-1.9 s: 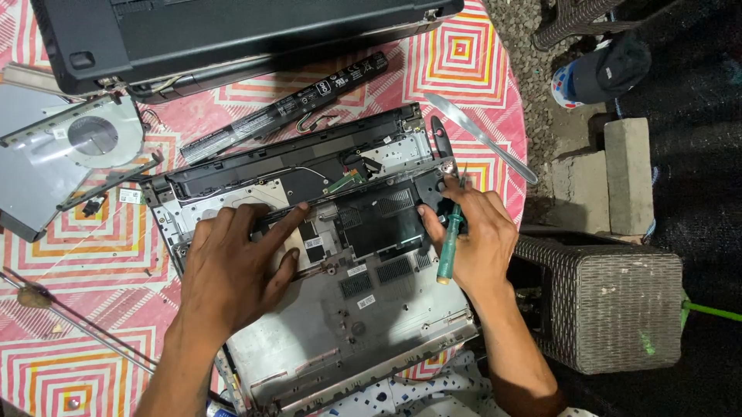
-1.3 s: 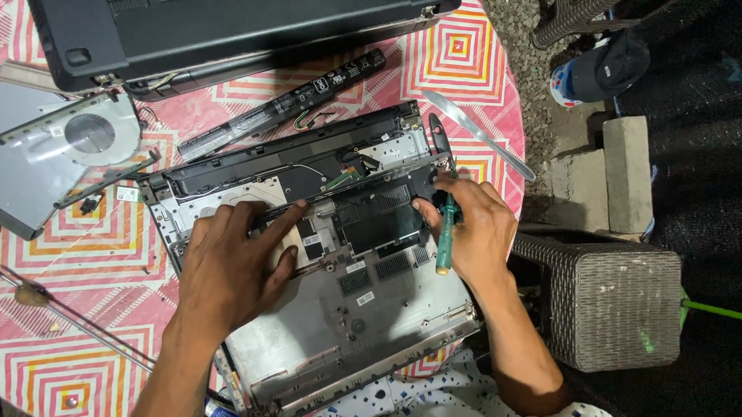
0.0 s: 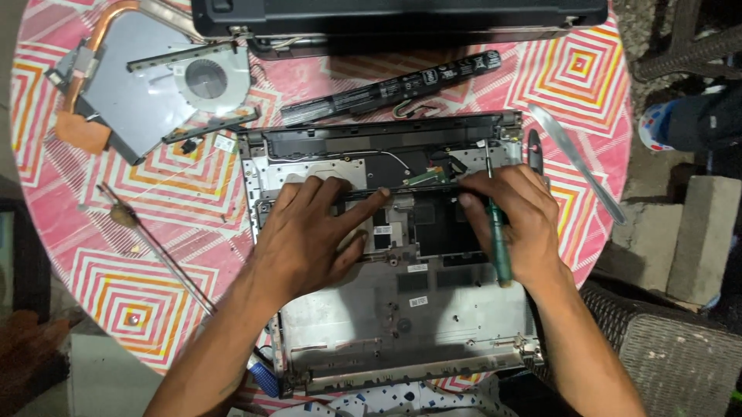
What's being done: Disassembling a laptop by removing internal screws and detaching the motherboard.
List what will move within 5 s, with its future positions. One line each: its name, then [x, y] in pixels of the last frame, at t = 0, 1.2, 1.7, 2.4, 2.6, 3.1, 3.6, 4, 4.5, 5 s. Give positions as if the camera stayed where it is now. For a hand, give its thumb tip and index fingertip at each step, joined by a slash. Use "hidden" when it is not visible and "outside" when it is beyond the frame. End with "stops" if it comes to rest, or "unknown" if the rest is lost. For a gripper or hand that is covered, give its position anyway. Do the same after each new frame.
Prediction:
green-handled screwdriver: [497, 235] [462, 238] [464, 240] [463, 247] [465, 248] [469, 242] [470, 240] [488, 245] [489, 243] [494, 242]
laptop bottom case shell: [400, 287] [396, 268] stops
right hand: [464, 193]/[463, 182] [413, 210]/[417, 209] [417, 212]/[424, 214] [421, 212]/[425, 214] [423, 213]/[429, 215] [422, 208]/[429, 210] [424, 208]/[425, 208] [437, 203]/[445, 212] [441, 202]/[446, 209] [444, 204]/[448, 209]

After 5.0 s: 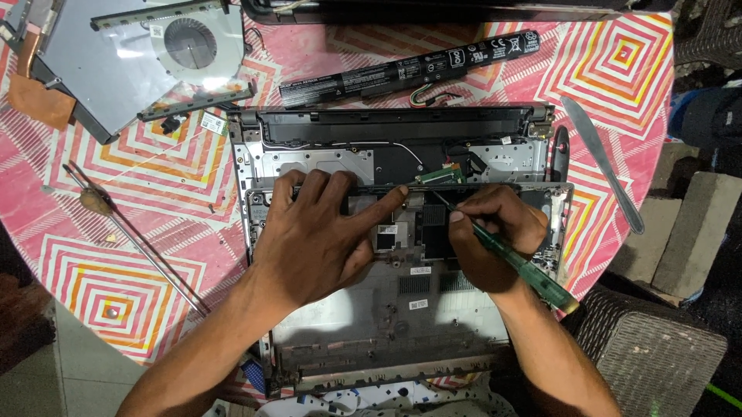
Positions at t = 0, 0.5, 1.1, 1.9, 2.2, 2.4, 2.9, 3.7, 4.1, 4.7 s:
green-handled screwdriver: [512, 257] [515, 253] [512, 247] [536, 250] [545, 257] [554, 252] [546, 257] [535, 256] stops
left hand: [366, 238]/[402, 190] [385, 244]/[428, 185] [383, 238]/[425, 185] [398, 227]/[424, 183] [401, 232]/[435, 187] [405, 235]/[441, 189] [415, 230]/[456, 192] [405, 236]/[455, 191] stops
right hand: [459, 209]/[464, 215] [457, 206]/[466, 217] [462, 201]/[468, 206] [487, 202]/[494, 210] [488, 212]/[493, 215] [496, 215]/[507, 216] [490, 216]/[495, 221] [483, 212]/[488, 217] stops

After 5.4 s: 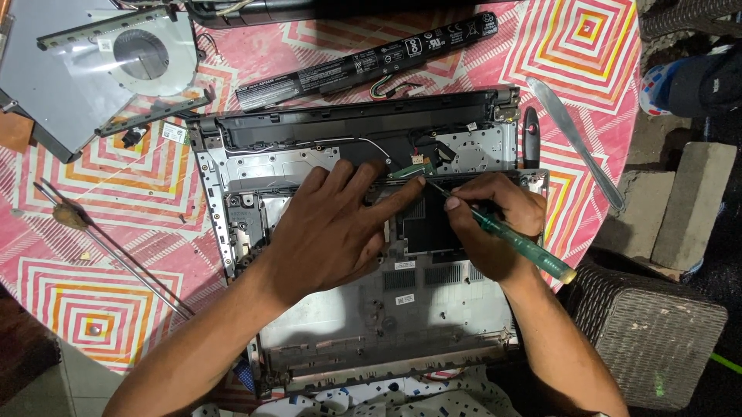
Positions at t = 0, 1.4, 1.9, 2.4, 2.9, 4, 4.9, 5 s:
green-handled screwdriver: [508, 236] [506, 244] [508, 243] [513, 240] [520, 240] [517, 240] [677, 291] [669, 304]
right hand: [454, 199]/[459, 198] [457, 205]/[459, 209] [458, 204]/[461, 206] [460, 201]/[465, 200] [467, 200]/[472, 199] [467, 199]/[472, 200] [631, 223]/[638, 222] [625, 236]/[640, 235]

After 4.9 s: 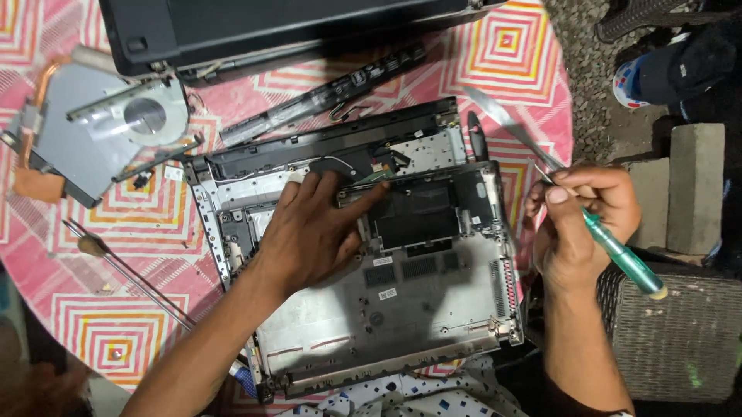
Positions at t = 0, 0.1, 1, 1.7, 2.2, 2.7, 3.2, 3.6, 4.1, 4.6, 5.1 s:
green-handled screwdriver: [606, 239] [612, 256] [545, 261] [468, 232] [452, 232] [449, 228] [453, 223] stops
laptop bottom case shell: [371, 278] [376, 279] [375, 290] [380, 280] [379, 269] stops
left hand: [355, 231]/[385, 181] [350, 231]/[380, 182] [353, 227]/[355, 192] [396, 195]/[388, 176] [383, 187]/[383, 181] [382, 188]/[382, 181] [373, 190]/[380, 181] [377, 186]/[384, 183] [386, 179]/[381, 179] [383, 178]/[383, 178] [381, 181]/[385, 171]
right hand: [554, 186]/[565, 186] [563, 202]/[574, 199] [502, 226]/[501, 225] [431, 207]/[428, 199] [417, 210]/[414, 203] [414, 210]/[410, 196] [417, 207]/[410, 192] stops

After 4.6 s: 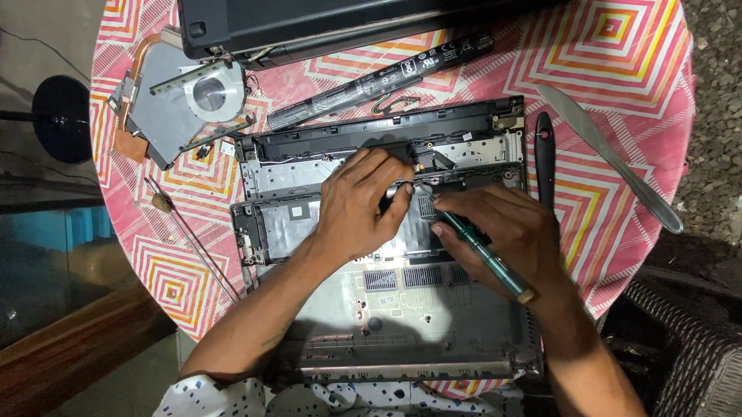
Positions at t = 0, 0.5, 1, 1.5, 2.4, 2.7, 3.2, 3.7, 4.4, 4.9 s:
green-handled screwdriver: [479, 250] [475, 247] [485, 241] [486, 239] [492, 234] [504, 237] [494, 233] [507, 234] [499, 226] [501, 226]
left hand: [407, 184]/[407, 184] [407, 186]/[411, 176] [408, 184]/[413, 180] [408, 185]/[411, 185] [404, 194]/[409, 199] [406, 196]/[417, 192] [410, 183]/[408, 197] stops
right hand: [436, 224]/[432, 205] [433, 221]/[426, 207] [445, 216]/[430, 200] [440, 211]/[429, 197] [451, 206]/[437, 192] [457, 209]/[445, 195] [451, 206]/[435, 194] [461, 203]/[449, 189] [450, 198]/[443, 186] [450, 200]/[446, 186]

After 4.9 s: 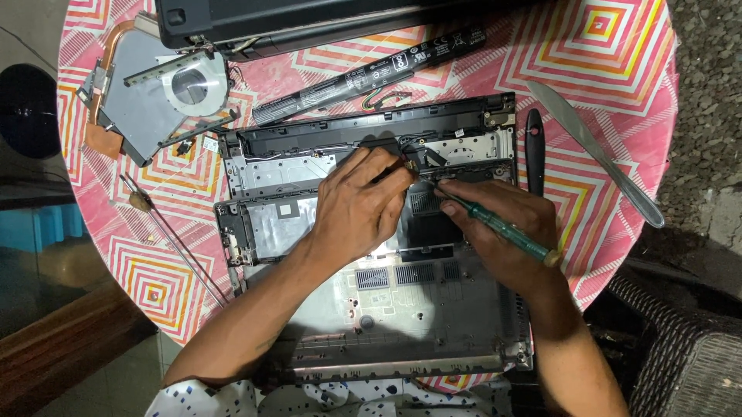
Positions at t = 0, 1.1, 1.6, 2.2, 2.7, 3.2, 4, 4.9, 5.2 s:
green-handled screwdriver: [496, 224] [508, 215] [515, 225] [530, 216] [513, 215] [527, 209] [519, 220] [562, 217] [555, 219]
laptop bottom case shell: [376, 275] [377, 275] [381, 276] [397, 272] [404, 272] [409, 269] [402, 268] stops
left hand: [403, 183]/[400, 197] [399, 191]/[420, 183] [404, 194]/[425, 181] [401, 194]/[429, 182] [405, 191]/[435, 183] [412, 193]/[439, 183] [405, 189]/[433, 176] [385, 200]/[429, 183] [385, 203]/[431, 183]
right hand: [446, 198]/[441, 183] [462, 186]/[455, 179] [462, 196]/[454, 186] [483, 180]/[476, 174] [472, 191]/[463, 186] [480, 185]/[477, 180] [466, 192]/[461, 187] [499, 186]/[491, 180] [493, 187]/[485, 180]

